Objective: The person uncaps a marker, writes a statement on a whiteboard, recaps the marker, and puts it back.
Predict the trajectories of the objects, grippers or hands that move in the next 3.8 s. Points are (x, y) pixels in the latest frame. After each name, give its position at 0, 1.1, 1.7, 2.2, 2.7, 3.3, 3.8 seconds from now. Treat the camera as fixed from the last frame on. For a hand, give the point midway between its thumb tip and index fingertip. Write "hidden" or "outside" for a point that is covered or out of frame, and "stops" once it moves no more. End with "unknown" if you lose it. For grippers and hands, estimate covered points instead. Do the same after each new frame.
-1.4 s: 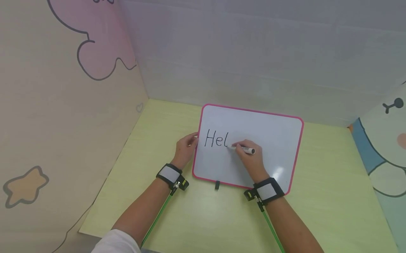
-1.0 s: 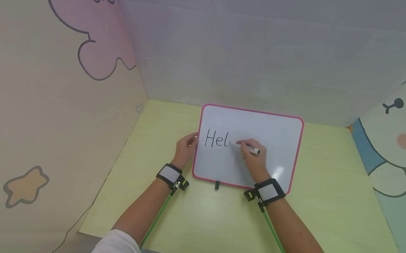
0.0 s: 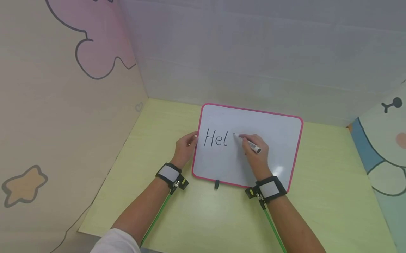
white marker with black end: (249, 143) (247, 148) (248, 149) (250, 148) (253, 149) stops
right hand: (241, 137) (239, 145) (239, 146) (242, 146) (244, 144) (250, 144) (248, 143)

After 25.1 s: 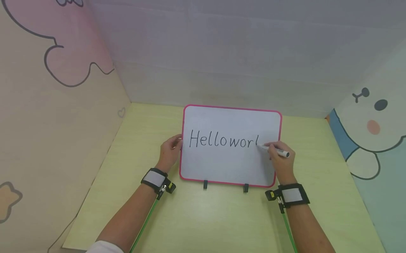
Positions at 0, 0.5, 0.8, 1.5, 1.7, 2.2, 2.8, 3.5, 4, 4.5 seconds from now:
white marker with black end: (274, 150) (275, 151) (275, 151) (277, 152) (277, 152) (282, 151) stops
right hand: (268, 145) (268, 147) (268, 148) (270, 147) (270, 147) (275, 146) stops

